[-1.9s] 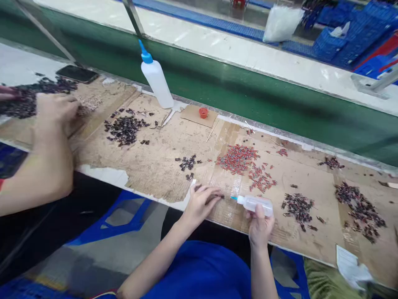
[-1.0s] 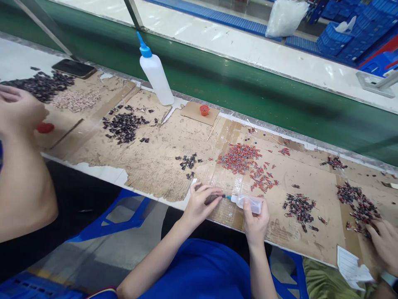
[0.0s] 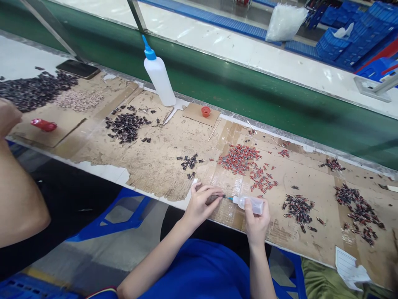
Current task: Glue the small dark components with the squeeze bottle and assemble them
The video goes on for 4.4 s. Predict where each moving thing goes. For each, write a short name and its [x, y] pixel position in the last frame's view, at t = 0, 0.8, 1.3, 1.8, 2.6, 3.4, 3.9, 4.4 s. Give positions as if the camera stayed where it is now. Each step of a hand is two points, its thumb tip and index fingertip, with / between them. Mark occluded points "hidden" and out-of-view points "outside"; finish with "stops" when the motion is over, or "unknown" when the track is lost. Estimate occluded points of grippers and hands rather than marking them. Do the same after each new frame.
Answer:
small clear squeeze bottle with blue tip: [250, 204] [233, 192] [233, 192] [233, 192] [233, 192] [233, 192] [233, 192] [260, 201]
small dark component: [223, 196] [215, 196] [215, 199] [234, 204] [241, 209] [281, 211] hidden hidden
small red component: hidden hidden hidden [240, 203] [243, 208] [283, 211] hidden hidden
left hand: [219, 197]/[222, 195] [209, 197]/[213, 195] [211, 198]/[216, 199] [229, 204]/[236, 205] [236, 213]/[241, 212] [237, 213]/[240, 198] [194, 174]/[198, 174] [218, 192]/[222, 192]
right hand: [247, 199]/[251, 204] [237, 195]/[244, 185] [245, 170]/[243, 176] [241, 210]/[237, 208] [244, 214]/[241, 215] [286, 214]/[285, 211] [225, 199]/[236, 183] [258, 203]/[254, 193]

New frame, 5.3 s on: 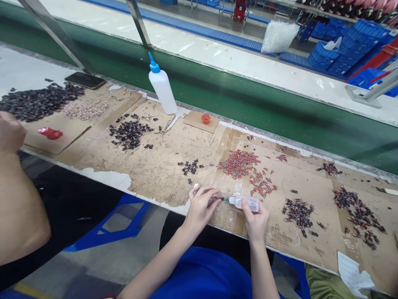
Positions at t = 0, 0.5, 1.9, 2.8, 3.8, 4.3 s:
small clear squeeze bottle with blue tip: [246, 203] [248, 203] [231, 191] stops
small dark component: [222, 199] [222, 199] [217, 201] [233, 210] [239, 215] [286, 211]
small red component: hidden hidden hidden [237, 210] [241, 214] [288, 211]
left hand: [217, 199]/[221, 192] [218, 199]/[221, 195] [214, 203]/[217, 203] [229, 212]/[234, 212] [236, 218]/[237, 212] [226, 214]/[230, 205]
right hand: [242, 198]/[240, 203] [246, 198]/[244, 202] [250, 180]/[245, 178] [239, 213]/[235, 211] [243, 218]/[243, 210] [290, 215]/[288, 213]

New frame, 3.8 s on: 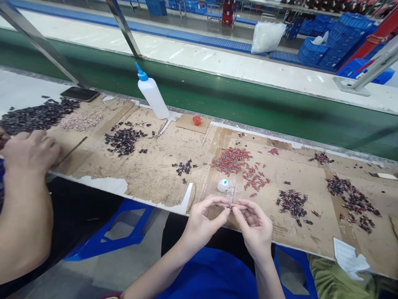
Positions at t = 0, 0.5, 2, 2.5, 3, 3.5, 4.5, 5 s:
small clear squeeze bottle with blue tip: [223, 185] [223, 185] [257, 196] [239, 196] [235, 194] [237, 195] [223, 187] [232, 181]
small dark component: [231, 207] [279, 201] hidden hidden hidden hidden hidden hidden
small red component: [233, 206] [281, 200] hidden hidden hidden hidden hidden hidden
left hand: [228, 209]/[229, 204] [217, 206]/[220, 198] [212, 193]/[216, 189] [213, 194]/[216, 187] [213, 193]/[216, 190] [213, 194]/[216, 190] [211, 194]/[215, 191] [210, 194]/[213, 195]
right hand: [234, 209]/[235, 202] [281, 204]/[281, 203] [254, 196]/[252, 191] [235, 193]/[234, 196] [233, 192]/[231, 195] [235, 193]/[232, 197] [216, 191]/[228, 189] [259, 195]/[257, 192]

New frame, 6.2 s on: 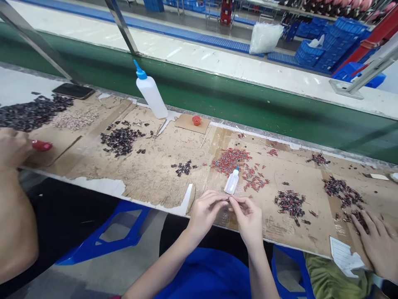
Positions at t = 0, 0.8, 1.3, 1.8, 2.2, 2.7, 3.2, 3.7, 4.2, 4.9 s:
small clear squeeze bottle with blue tip: [232, 183] [232, 183] [232, 183] [232, 183] [242, 183] [242, 194] [236, 192] [236, 192] [235, 193] [247, 192]
small dark component: [227, 199] [230, 202] [254, 199] hidden hidden hidden hidden hidden hidden hidden
small red component: [230, 198] [232, 200] [256, 199] hidden hidden hidden hidden hidden hidden hidden
left hand: [227, 201]/[230, 202] [228, 203]/[231, 202] [235, 205]/[238, 197] [196, 164]/[201, 168] [209, 182]/[213, 186] [211, 194]/[216, 189] stops
right hand: [230, 200]/[229, 200] [234, 203]/[233, 200] [258, 203]/[256, 201] [223, 183]/[237, 178] [235, 188]/[241, 184] [241, 190]/[240, 193] [235, 189]/[233, 194] [235, 189]/[234, 194] [234, 190]/[233, 194] [246, 191]/[245, 190]

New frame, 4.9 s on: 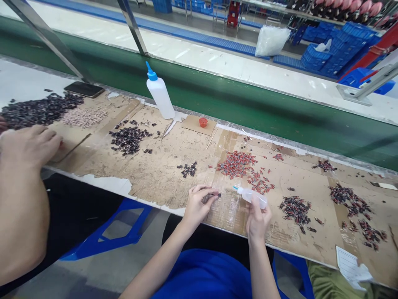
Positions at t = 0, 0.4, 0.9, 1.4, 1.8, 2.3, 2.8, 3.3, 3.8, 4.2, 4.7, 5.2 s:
small clear squeeze bottle with blue tip: [252, 197] [232, 190] [228, 189] [228, 189] [228, 189] [228, 189] [228, 189] [228, 189] [228, 189] [228, 189] [240, 193] [257, 200]
small dark component: [219, 195] [218, 196] [218, 196] [234, 209] [234, 210] [236, 211] [240, 213] [239, 215] [253, 212] hidden hidden hidden
small red component: hidden hidden [253, 200] [243, 210] [239, 211] [239, 210] [242, 212] [241, 214] [254, 212] hidden hidden hidden
left hand: [215, 196]/[218, 194] [215, 195]/[217, 195] [214, 196]/[216, 197] [231, 209]/[235, 208] [230, 210]/[234, 208] [232, 212]/[237, 211] [237, 217]/[241, 213] [238, 219]/[238, 210] [238, 221]/[242, 208] [194, 166]/[197, 166] [206, 177]/[209, 174] [208, 181]/[209, 185]
right hand: [251, 195]/[250, 194] [224, 191]/[234, 185] [259, 201]/[255, 202] [244, 216]/[242, 216] [241, 215]/[240, 216] [241, 215]/[236, 214] [246, 218]/[240, 215] [245, 218]/[242, 215] [259, 218]/[253, 218] [246, 205]/[252, 193] [231, 195]/[237, 193] [257, 198]/[251, 195]

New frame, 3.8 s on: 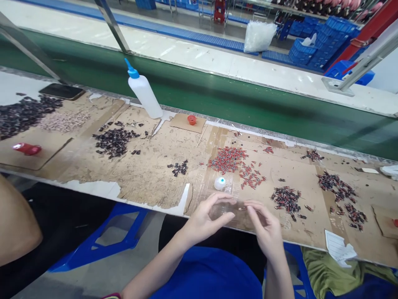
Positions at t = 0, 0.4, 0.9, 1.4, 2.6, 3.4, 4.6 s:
small clear squeeze bottle with blue tip: [220, 184] [220, 184] [231, 186] [248, 191] [224, 184] [232, 183] [225, 186]
small dark component: hidden hidden hidden [203, 178] [204, 184] [204, 184] [187, 181]
left hand: [230, 213]/[233, 200] [184, 163]/[188, 163] [198, 173]/[201, 171] [201, 177]/[202, 181] [201, 185]/[203, 178] [201, 185]/[204, 178] [185, 184]/[189, 181]
right hand: [250, 208]/[245, 209] [239, 198]/[244, 185] [223, 189]/[229, 187] [248, 189]/[243, 188] [223, 182]/[222, 188] [229, 183]/[231, 183] [204, 162]/[204, 164]

